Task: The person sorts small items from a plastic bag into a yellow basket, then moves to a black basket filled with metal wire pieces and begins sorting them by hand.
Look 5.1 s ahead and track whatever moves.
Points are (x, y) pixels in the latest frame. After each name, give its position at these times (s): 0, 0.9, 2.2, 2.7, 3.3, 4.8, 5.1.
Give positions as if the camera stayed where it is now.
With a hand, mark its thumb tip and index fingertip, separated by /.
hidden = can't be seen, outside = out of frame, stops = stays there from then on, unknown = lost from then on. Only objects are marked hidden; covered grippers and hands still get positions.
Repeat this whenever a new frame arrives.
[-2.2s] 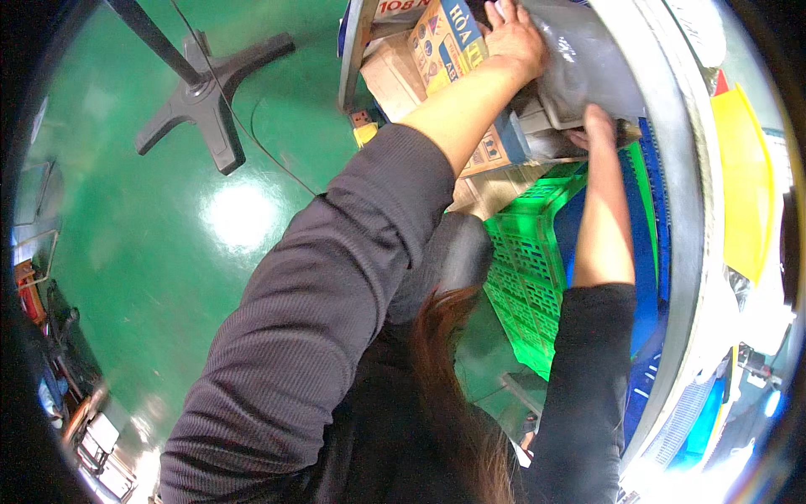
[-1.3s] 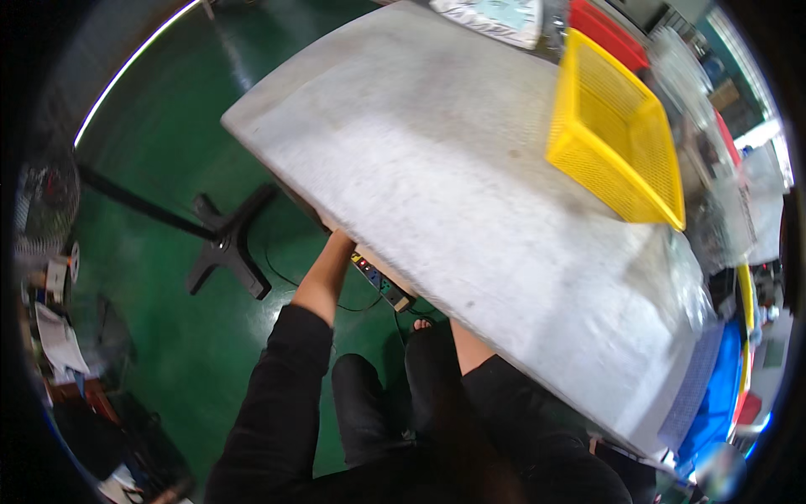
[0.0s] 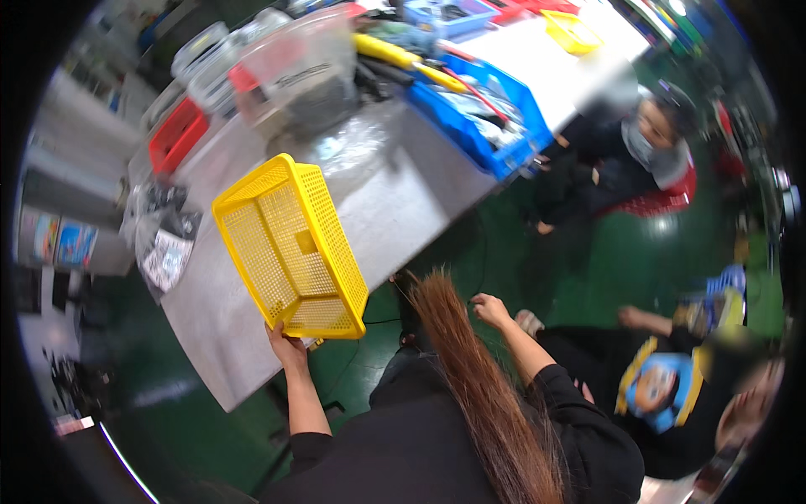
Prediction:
yellow plastic basket: (290, 249) (460, 316) (563, 388) (571, 371) hidden (716, 140) (685, 105)
left hand: (280, 319)/(271, 307) (390, 333)/(399, 311) (557, 382)/(570, 376) (556, 365)/(563, 354) (616, 355)/(614, 353) (711, 137)/(710, 131) (686, 116)/(687, 117)
right hand: (478, 309)/(475, 302) (525, 363)/(522, 362) (543, 437)/(547, 430) (603, 402)/(601, 396) (638, 385)/(637, 383) (691, 233)/(689, 234) (696, 137)/(694, 137)

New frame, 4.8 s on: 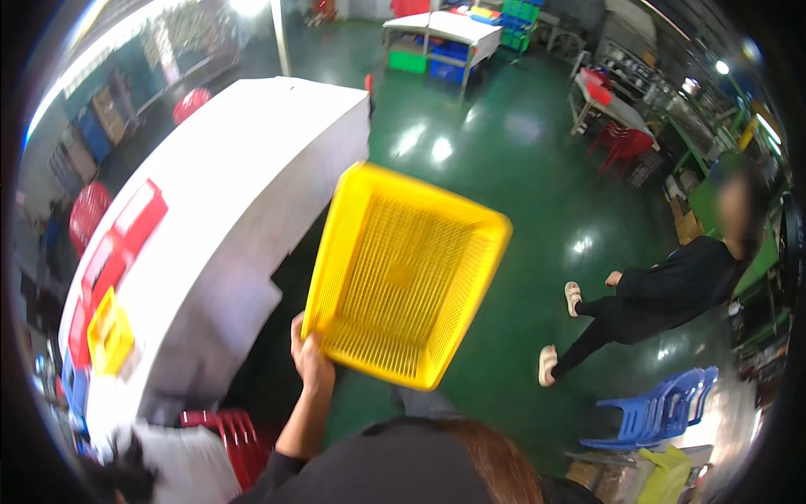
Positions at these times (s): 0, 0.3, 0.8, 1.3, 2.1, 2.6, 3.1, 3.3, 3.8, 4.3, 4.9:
yellow plastic basket: (403, 275) (339, 215) (411, 103) (436, 96) (509, 69) (495, 63) (513, 48) (511, 47) (508, 43) (513, 37) (493, 27)
left hand: (320, 334)/(314, 314) (315, 269)/(321, 265) (370, 110)/(375, 110) (409, 99)/(412, 102) (485, 65)/(485, 66) (483, 60)/(484, 61) (499, 44)/(500, 44) (500, 43)/(500, 44) (497, 38)/(497, 39) (505, 36)/(504, 37) (497, 31)/(493, 30)
right hand: (485, 432)/(481, 433) (435, 234)/(434, 234) (472, 227)/(468, 229) (478, 144)/(478, 147) (522, 148)/(522, 152) (527, 78)/(527, 79) (528, 92)/(527, 91) (530, 78)/(531, 80) (520, 63)/(520, 64) (530, 72)/(530, 74) (537, 62)/(536, 62)

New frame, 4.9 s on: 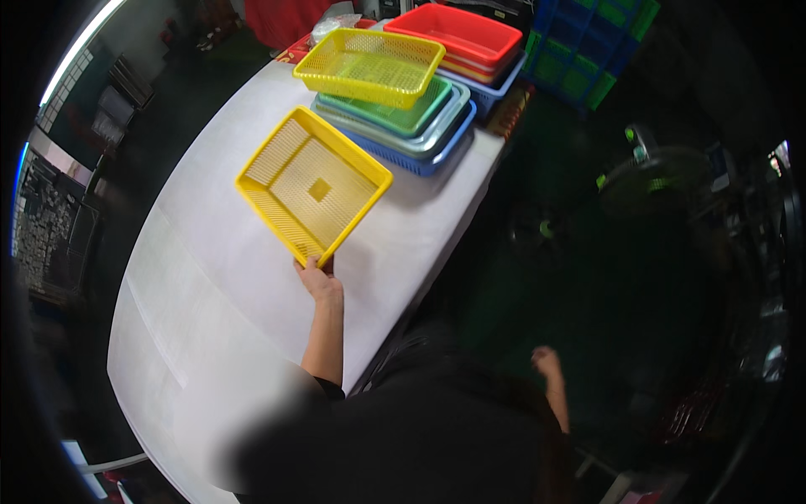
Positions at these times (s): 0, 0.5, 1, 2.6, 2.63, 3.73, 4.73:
yellow plastic basket: (314, 185) (362, 42) (361, 52) hidden hidden hidden hidden
left hand: (317, 251)/(300, 239) (355, 84)/(337, 81) (381, 94)/(365, 98) (639, 310)/(643, 288) (646, 331)/(652, 310) outside (557, 490)/(557, 488)
right hand: (540, 354)/(538, 350) (528, 311)/(526, 307) (511, 369)/(510, 365) (485, 470)/(484, 466) (482, 479)/(482, 475) outside (536, 497)/(535, 501)

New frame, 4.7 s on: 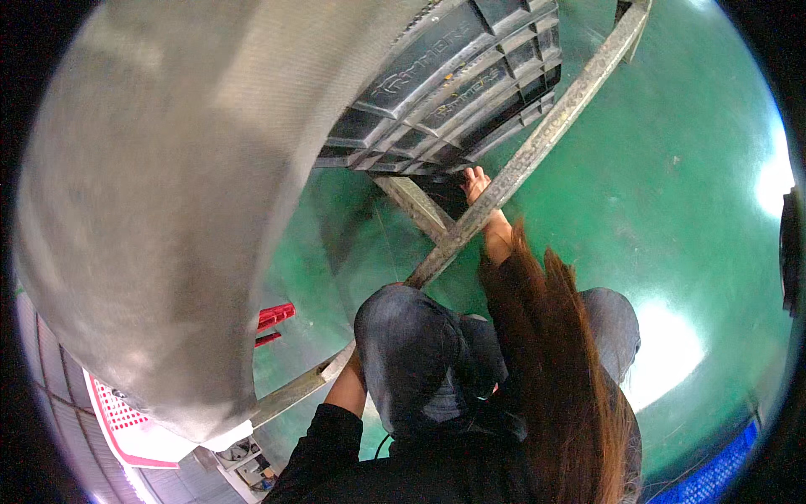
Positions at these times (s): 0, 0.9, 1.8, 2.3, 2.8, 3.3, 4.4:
black ribbed plastic crate: (447, 88) (447, 88) (475, 107) (489, 134) (534, 116) hidden hidden
bent metal wire piece: hidden hidden (616, 187) (708, 174) hidden hidden hidden
left hand: (401, 310)/(401, 300) (384, 212)/(372, 195) (443, 204)/(426, 192) (445, 234)/(411, 216) (509, 493)/(512, 459) unknown
right hand: (465, 182)/(468, 172) (512, 216)/(514, 213) (617, 191)/(620, 194) (726, 306)/(731, 301) outside unknown

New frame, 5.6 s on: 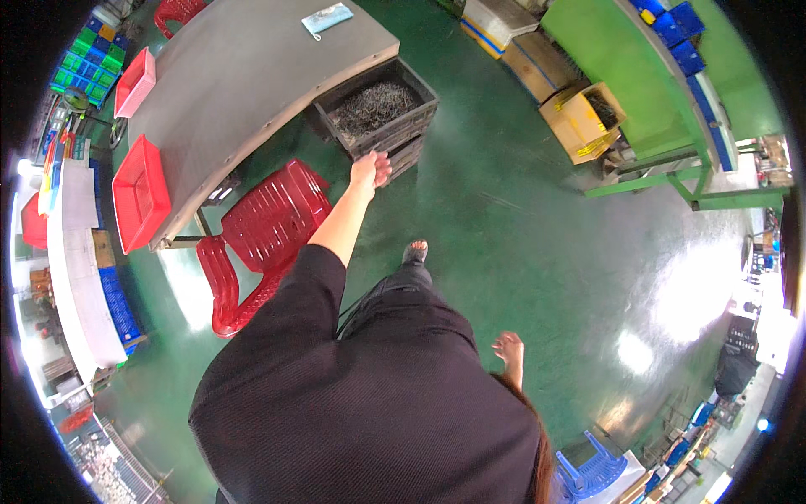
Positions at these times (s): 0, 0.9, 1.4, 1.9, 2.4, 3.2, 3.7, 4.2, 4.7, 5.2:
left hand: (372, 152)/(385, 156) (357, 163)/(365, 160) (342, 131)/(351, 133) (349, 123)/(355, 132) (360, 196)/(368, 197) (492, 151)/(489, 151) (495, 154)/(491, 153) (471, 157)/(468, 158) (369, 131)/(364, 131) (357, 116)/(348, 117)
right hand: (503, 335)/(501, 333) (509, 117)/(507, 119) (482, 150)/(480, 152) (483, 135)/(483, 138) (421, 87)/(422, 89) (334, 128)/(331, 123) (334, 129)/(332, 124) (338, 127)/(337, 128) (351, 103)/(352, 102) (355, 102)/(357, 101)

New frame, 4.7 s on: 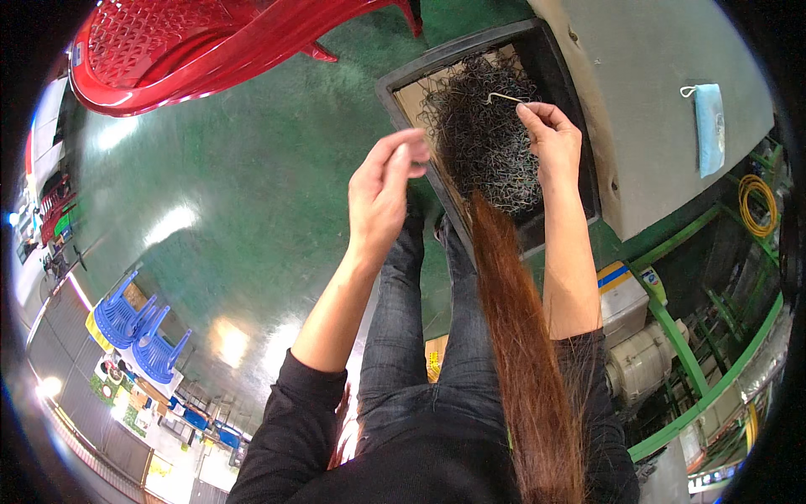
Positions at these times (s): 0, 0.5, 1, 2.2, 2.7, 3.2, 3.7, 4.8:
bent metal wire piece: (505, 97) (505, 106) (488, 90) (485, 73) (495, 71) (626, 93) (652, 116) (650, 114)
left hand: (409, 150)/(419, 133) (484, 113)/(486, 93) (472, 95)/(463, 88) (470, 83)/(488, 74) (487, 84)/(504, 71) (615, 101)/(637, 84) (565, 170)/(586, 149) (386, 196)/(399, 188)
right hand: (521, 108)/(524, 110) (519, 116)/(523, 120) (504, 102)/(504, 107) (485, 83)/(482, 84) (495, 89)/(497, 79) (640, 100)/(643, 91) (671, 118)/(684, 117) (540, 83)/(536, 78)

